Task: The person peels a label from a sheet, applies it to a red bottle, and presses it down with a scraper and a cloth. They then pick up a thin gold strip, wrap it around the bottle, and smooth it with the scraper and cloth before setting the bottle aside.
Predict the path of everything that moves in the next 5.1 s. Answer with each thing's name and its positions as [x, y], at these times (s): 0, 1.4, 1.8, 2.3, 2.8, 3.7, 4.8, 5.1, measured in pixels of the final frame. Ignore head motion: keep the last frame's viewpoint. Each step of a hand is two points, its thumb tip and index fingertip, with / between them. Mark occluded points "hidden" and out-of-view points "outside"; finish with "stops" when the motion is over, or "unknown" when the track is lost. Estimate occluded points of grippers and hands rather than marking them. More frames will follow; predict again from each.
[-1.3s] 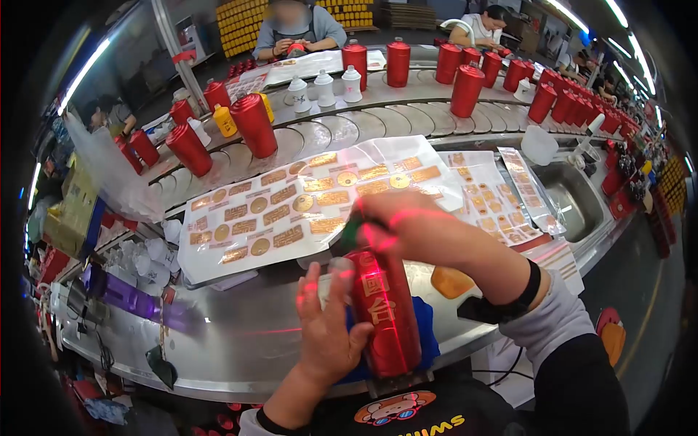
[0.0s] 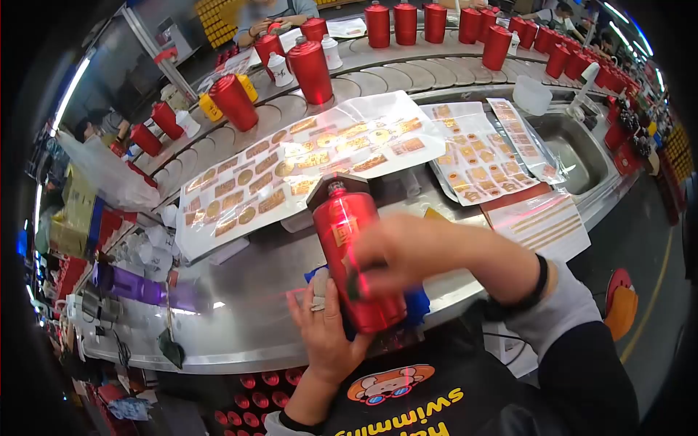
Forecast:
dark green scraper: [360, 277] hidden hidden hidden [445, 253] [442, 271] [446, 268] [402, 277]
gold label strip with round emblem: hidden [428, 89] [431, 97] [439, 118] [355, 304] [366, 295] stops
left hand: [374, 321]/[331, 280] [376, 324]/[331, 282] [371, 323]/[331, 281] [336, 316]/[294, 256] [335, 315]/[338, 314] [335, 297]/[338, 303] stops
right hand: [363, 279]/[360, 263] [459, 67]/[464, 70] [498, 115]/[503, 115] [438, 99]/[443, 92] [419, 281]/[426, 277] [421, 285]/[423, 280] [419, 271]/[417, 246] [383, 296]/[390, 242]

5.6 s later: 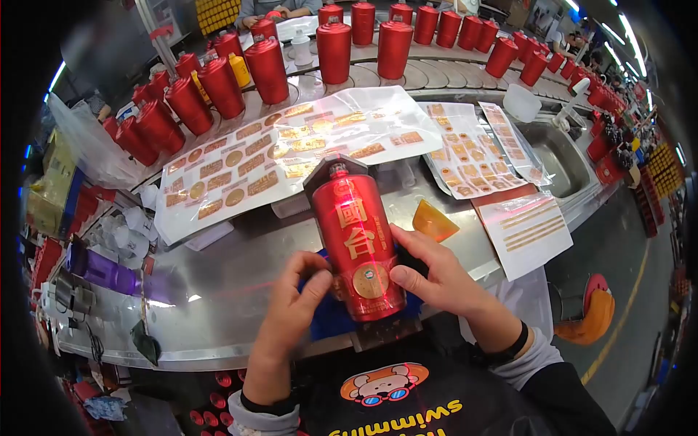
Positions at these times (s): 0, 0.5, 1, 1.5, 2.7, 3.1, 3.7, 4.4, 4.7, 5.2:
dark green scraper: [409, 261] hidden hidden hidden [430, 251] [384, 338] [418, 285] [418, 291] [422, 305] [412, 338]
gold label strip with round emblem: [370, 280] [370, 279] [370, 280] [370, 280] [368, 277] [376, 278] [376, 278] [377, 276] [378, 276] [385, 275]
left hand: [333, 279]/[326, 265] [370, 300]/[321, 238] [364, 303]/[321, 236] [363, 302]/[323, 236] [381, 318]/[383, 302] [372, 318]/[331, 278] [361, 298]/[322, 245] [358, 317]/[326, 254] [363, 322]/[328, 257] [381, 320]/[332, 263]
right hand: [390, 278]/[392, 227] [390, 297]/[394, 226] [391, 303]/[395, 226] [393, 302]/[393, 226] [426, 268]/[423, 234] [411, 339]/[404, 333] [413, 291]/[410, 276] [414, 294]/[410, 278] [418, 303]/[420, 284] [411, 334]/[410, 308]

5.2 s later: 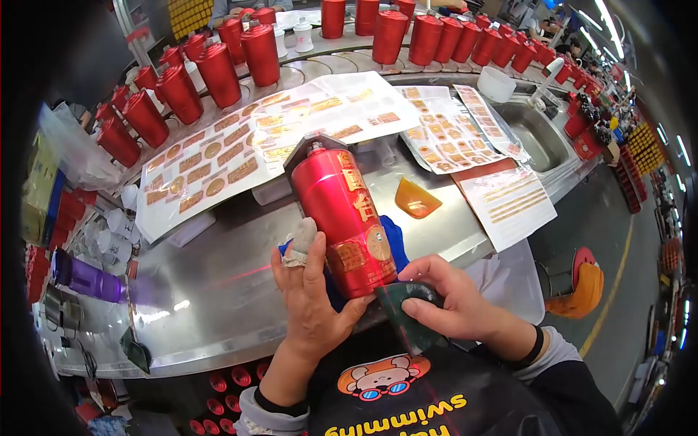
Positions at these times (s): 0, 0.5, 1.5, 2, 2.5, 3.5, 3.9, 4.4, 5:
dark green scraper: [408, 310] [406, 306] [409, 259] [401, 226] [393, 204] [403, 220] hidden hidden hidden
left hand: [373, 295]/[318, 236] [366, 296]/[325, 246] [354, 306]/[347, 273] [357, 293]/[311, 237] [353, 274]/[311, 231] [354, 246]/[344, 251] [338, 251]/[330, 257] stops
right hand: [406, 306]/[402, 279] [404, 302]/[400, 274] [413, 276]/[406, 249] [414, 243]/[390, 220] [386, 209]/[376, 185] [392, 230]/[385, 193] [363, 254]/[377, 187] [380, 233]/[376, 188] [373, 241]/[373, 189]

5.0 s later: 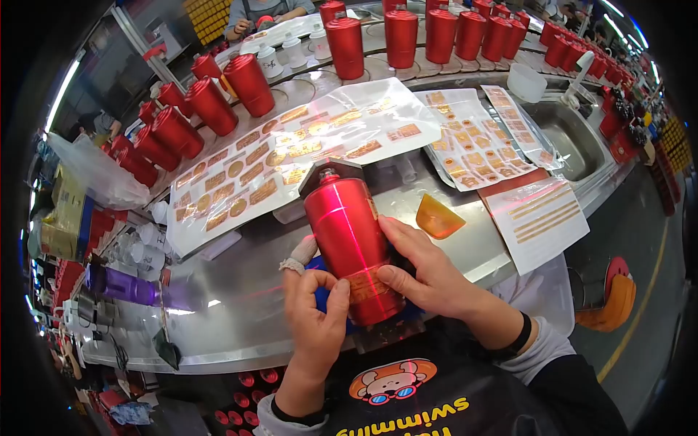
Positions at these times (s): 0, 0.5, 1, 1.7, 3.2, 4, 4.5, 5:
dark green scraper: hidden hidden hidden hidden hidden [410, 249] [429, 248] [389, 224]
gold label strip with round emblem: [366, 283] [363, 286] [362, 285] [361, 286] [384, 277] [356, 287] [361, 286] [363, 284]
left hand: [344, 282]/[336, 287] [340, 282]/[335, 289] [339, 282]/[335, 288] [339, 280]/[335, 286] [376, 310]/[340, 278] [376, 313]/[317, 276] [378, 321]/[312, 275] [366, 312]/[331, 275]

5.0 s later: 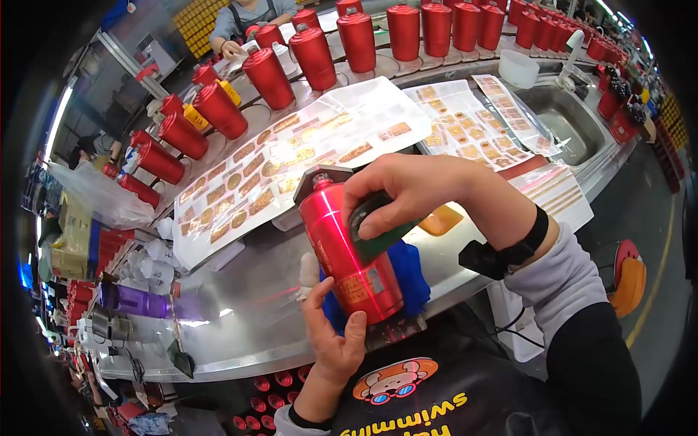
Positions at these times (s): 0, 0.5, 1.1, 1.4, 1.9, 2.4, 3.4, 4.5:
dark green scraper: [375, 227] [368, 232] [387, 248] [406, 234] [399, 253] [402, 254] [403, 256] [386, 264]
left hand: [361, 314]/[326, 279] [358, 298]/[343, 280] [355, 290]/[357, 278] [327, 294]/[323, 279] [342, 291]/[314, 259] [348, 287]/[311, 247] [329, 284]/[311, 246] [343, 283]/[315, 245]
right hand: [366, 240]/[351, 225] [364, 248]/[349, 238] [398, 273]/[367, 269] [397, 271]/[395, 264] [379, 283]/[389, 282] [381, 279]/[391, 278] [382, 277]/[393, 275] [393, 265]/[392, 227]

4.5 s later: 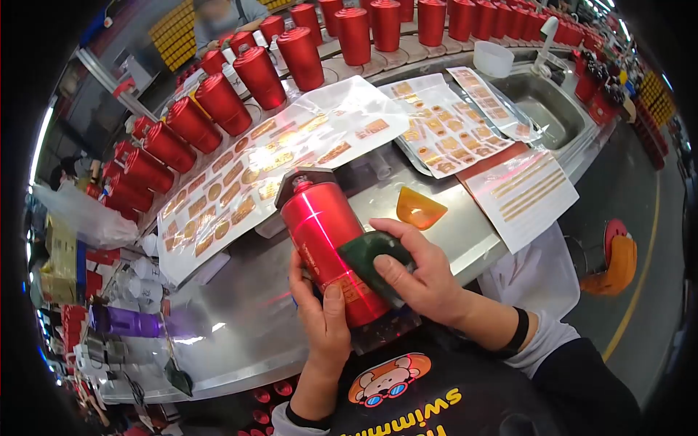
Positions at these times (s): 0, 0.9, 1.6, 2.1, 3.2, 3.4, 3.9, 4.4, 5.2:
dark green scraper: [374, 262] [395, 263] [403, 267] [401, 268] [400, 269] [401, 270] [401, 270] [387, 262] [406, 231]
left hand: [332, 285]/[300, 248] [371, 312]/[384, 292] [357, 275]/[301, 234] [350, 273]/[300, 231] [357, 268]/[300, 228] [353, 268]/[300, 228] [351, 280]/[346, 257] [341, 289]/[306, 253] [350, 283]/[295, 244]
right hand: [381, 262]/[377, 223] [396, 259]/[390, 235] [402, 266]/[385, 243] [399, 266]/[385, 244] [401, 267]/[387, 243] [402, 268]/[388, 243] [408, 268]/[391, 242] [366, 279]/[373, 262] [397, 247]/[387, 227]

